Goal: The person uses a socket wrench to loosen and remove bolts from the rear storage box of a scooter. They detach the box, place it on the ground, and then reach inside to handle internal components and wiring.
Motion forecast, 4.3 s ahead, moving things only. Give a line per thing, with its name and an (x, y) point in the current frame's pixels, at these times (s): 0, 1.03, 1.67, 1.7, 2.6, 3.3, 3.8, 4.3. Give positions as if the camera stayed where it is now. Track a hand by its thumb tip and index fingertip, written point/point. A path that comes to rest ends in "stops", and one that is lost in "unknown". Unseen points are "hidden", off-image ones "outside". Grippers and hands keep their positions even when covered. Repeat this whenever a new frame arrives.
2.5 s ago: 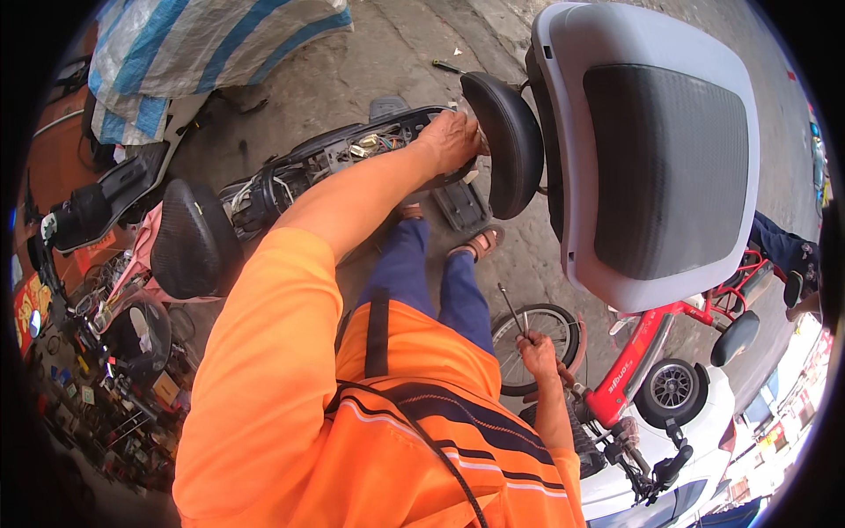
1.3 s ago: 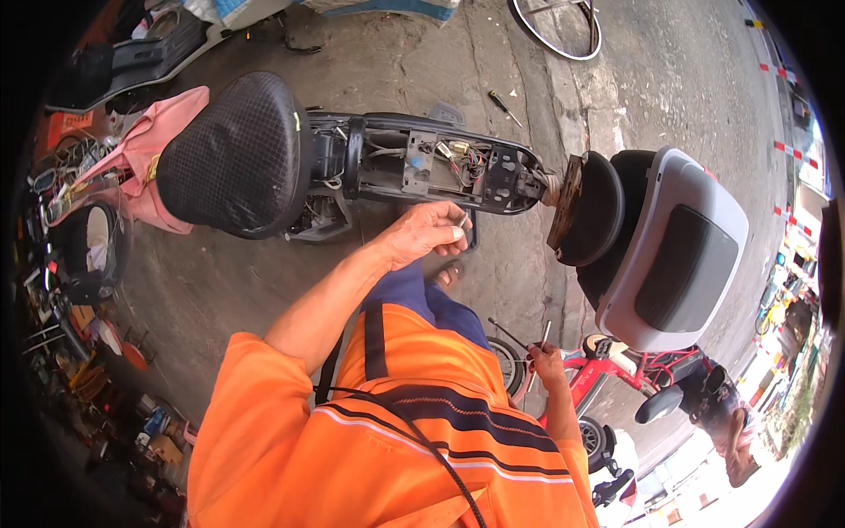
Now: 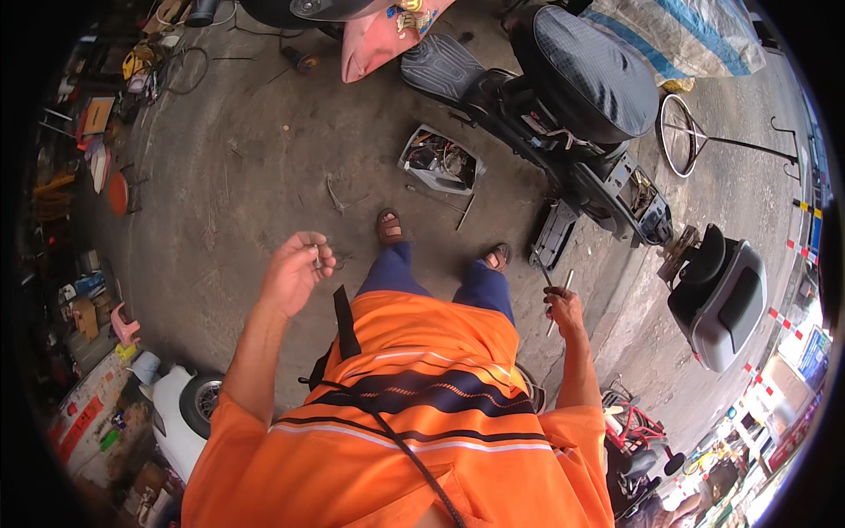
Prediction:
metal T-handle socket wrench: (549, 280) (362, 179) (374, 194) (375, 192) (373, 179) stops
grey cut-open plastic jug of spare parts: (441, 160) (441, 160) (446, 158) (445, 159) (428, 172) stops
left hand: (316, 242)/(327, 235) (374, 181)/(372, 191) (386, 203)/(381, 213) (386, 201)/(381, 212) (382, 191)/(379, 201) stops
right hand: (550, 296)/(544, 290) (418, 237)/(432, 231) (447, 201)/(458, 187) (449, 198)/(459, 185) (420, 177)/(436, 180) (424, 183)/(435, 183) (429, 186)/(436, 187) (421, 182)/(436, 178)

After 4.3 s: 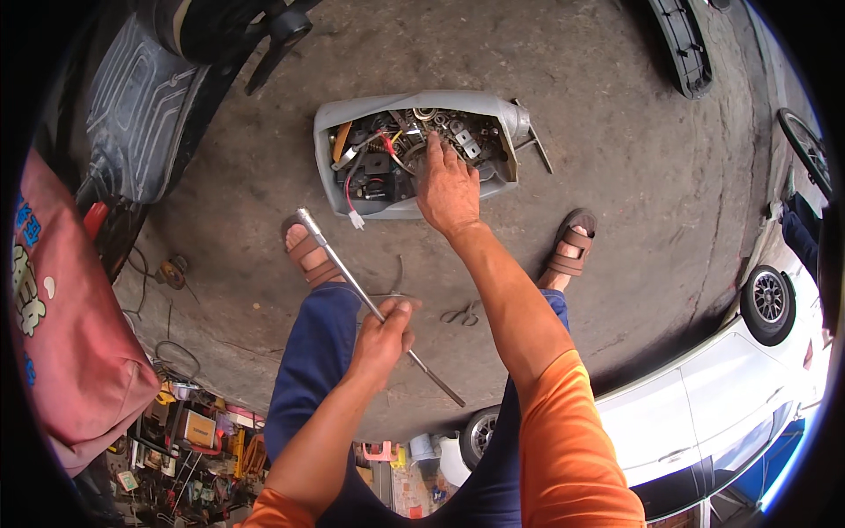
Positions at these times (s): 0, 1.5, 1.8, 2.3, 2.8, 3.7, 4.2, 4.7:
metal T-handle socket wrench: (375, 310) (374, 312) (370, 312) (374, 310) (373, 312) (371, 310) (390, 306) (522, 483)
small metal nut: hidden hidden hidden hidden hidden hidden (466, 183) (570, 473)
left hand: (406, 305)/(419, 309) (408, 308)/(420, 311) (404, 307)/(417, 310) (405, 307)/(418, 310) (403, 307)/(416, 311) (401, 309)/(416, 310) (428, 297)/(438, 288) (559, 486)/(560, 458)
right hand: (427, 172)/(436, 136) (460, 149)/(465, 125) (459, 155)/(459, 130) (473, 157)/(483, 135) (455, 152)/(449, 138) (443, 133)/(446, 127) (473, 186)/(465, 185) (577, 477)/(572, 477)

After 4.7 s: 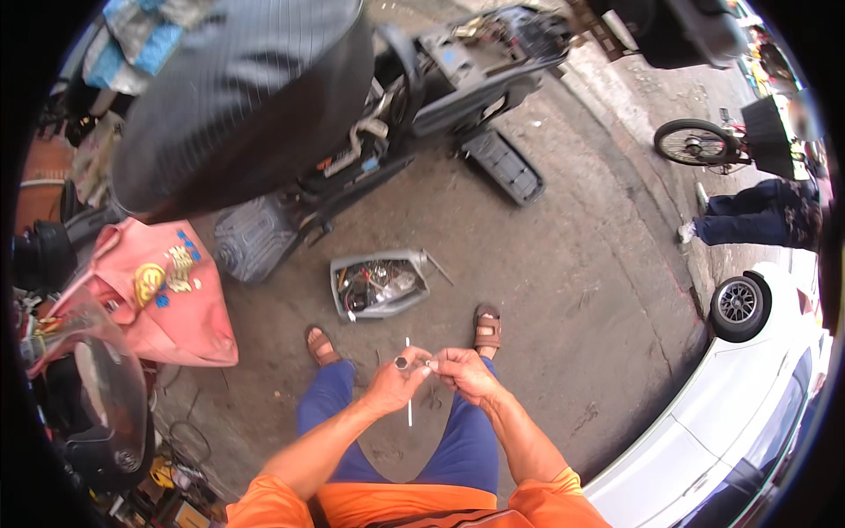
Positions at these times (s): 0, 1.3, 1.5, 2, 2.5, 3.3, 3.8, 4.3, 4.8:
metal T-handle socket wrench: (405, 368) (682, 259) (687, 224) (665, 147) (573, 7) (558, 30) stops
small metal nut: (429, 363) (627, 96) (587, 85) (549, 53) hidden hidden outside outside outside
left hand: (425, 369)/(423, 358) (627, 97)/(632, 108) (584, 82)/(588, 91) (537, 48)/(549, 55) (569, 23)/(587, 27) outside outside outside outside
right hand: (431, 362)/(432, 368) (691, 297)/(684, 303) (698, 249)/(696, 261) (687, 173)/(673, 172) (605, 41)/(595, 33) (563, 41)/(566, 40) (560, 44)/(565, 44) stops

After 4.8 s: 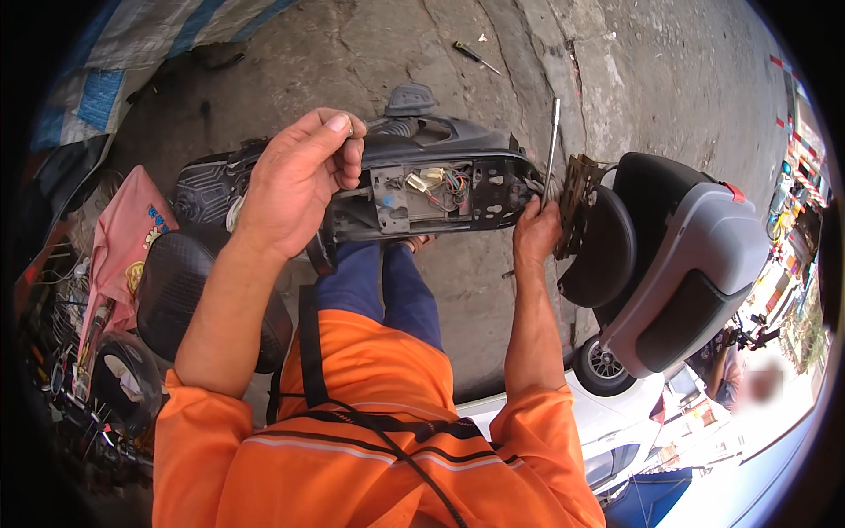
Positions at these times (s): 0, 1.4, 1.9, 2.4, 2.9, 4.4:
metal T-handle socket wrench: (548, 178) (672, 334) (613, 264) (603, 229) (604, 226) (620, 195)
left hand: (338, 117)/(358, 132) (497, 297)/(501, 296) (533, 226)/(536, 223) (532, 185)/(537, 180) (536, 180)/(544, 178) (541, 180)/(540, 172)
right hand: (533, 196)/(540, 208) (702, 356)/(696, 330) (673, 298)/(667, 274) (671, 293)/(667, 262) (666, 302)/(662, 268) (691, 272)/(684, 235)

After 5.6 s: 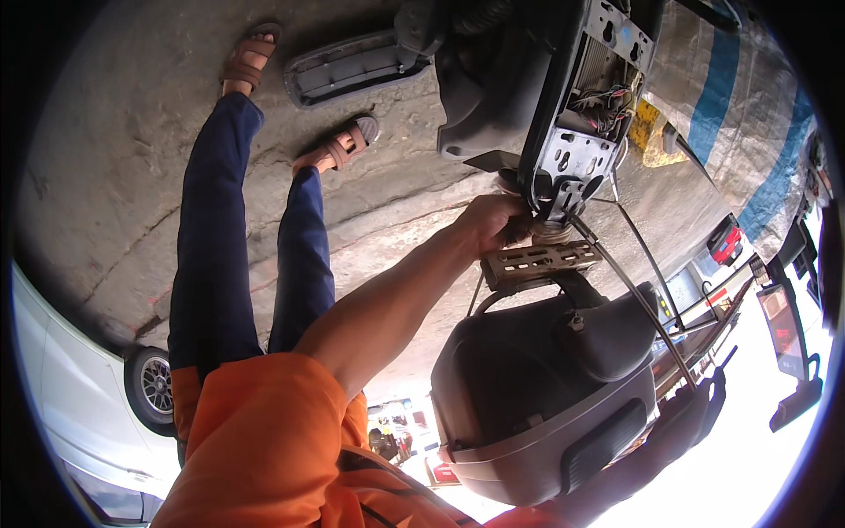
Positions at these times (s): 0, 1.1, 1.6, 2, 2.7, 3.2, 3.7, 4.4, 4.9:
metal T-handle socket wrench: (647, 310) (643, 314) (650, 328) (668, 328) (656, 319) (661, 332) (685, 337) (663, 320) (628, 294)
left hand: (529, 207)/(536, 210) (514, 207)/(515, 212) (260, 150)/(256, 154) (151, 125)/(157, 121) unknown
right hand: (709, 384)/(714, 372) (697, 388)/(707, 365) (682, 383)/(693, 363) (694, 368)/(717, 348) (691, 338)/(674, 327) (680, 349)/(696, 333) (690, 356)/(697, 340) (676, 337)/(682, 335) (651, 317)/(655, 304)

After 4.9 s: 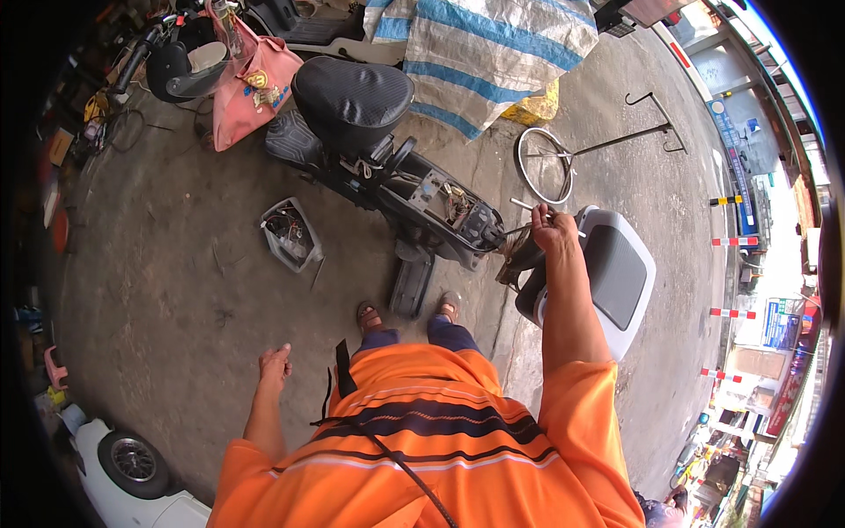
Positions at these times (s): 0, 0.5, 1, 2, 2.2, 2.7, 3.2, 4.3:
metal T-handle socket wrench: (531, 224) (457, 318) (530, 441) (582, 432) (607, 406) (637, 323) (632, 212) (521, 141)
left hand: (287, 344)/(283, 355) (293, 381)/(293, 385) (365, 328)/(362, 328) (613, 204)/(601, 211) (612, 205)/(603, 214) (616, 216)/(608, 221) (634, 223)/(633, 225) (598, 182)/(594, 179)
right hand: (553, 210)/(546, 206) (468, 328)/(472, 323) (526, 438)/(523, 443) (584, 442)/(579, 438) (610, 410)/(604, 408) (641, 329)/(635, 327) (640, 219)/(635, 218) (528, 115)/(517, 119)

